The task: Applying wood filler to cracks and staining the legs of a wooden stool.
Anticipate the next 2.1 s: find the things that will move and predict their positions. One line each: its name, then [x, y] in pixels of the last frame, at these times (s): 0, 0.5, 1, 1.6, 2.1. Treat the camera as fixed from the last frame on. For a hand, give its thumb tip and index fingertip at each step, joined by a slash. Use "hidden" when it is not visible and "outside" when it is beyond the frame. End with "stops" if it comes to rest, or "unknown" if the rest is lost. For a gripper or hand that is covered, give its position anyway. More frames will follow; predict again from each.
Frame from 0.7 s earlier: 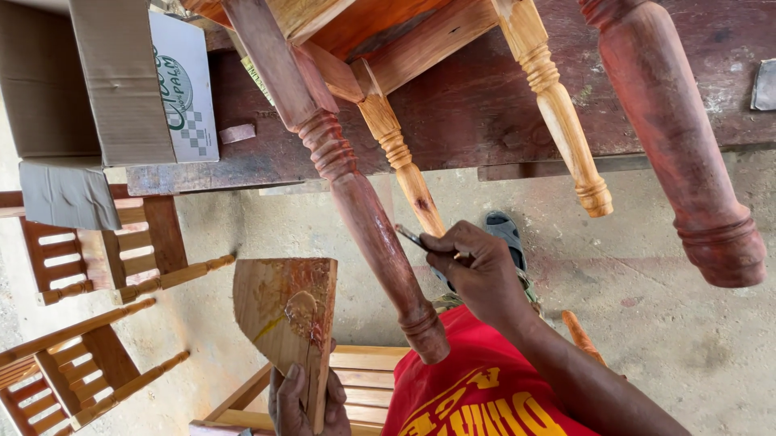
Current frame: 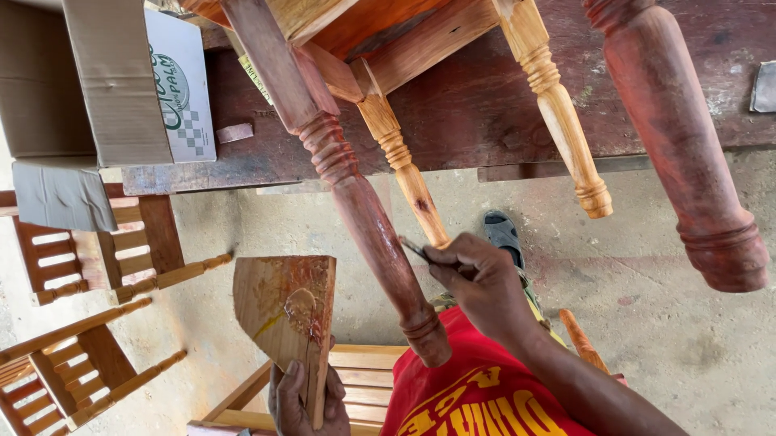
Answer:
small thin applicator brush: [423, 254] [411, 243] [422, 260] [411, 236] [418, 256]
right hand: [430, 268]/[422, 253] [419, 262]/[411, 251] [422, 271]/[415, 259] [420, 256]/[413, 244] [422, 267]/[415, 257]

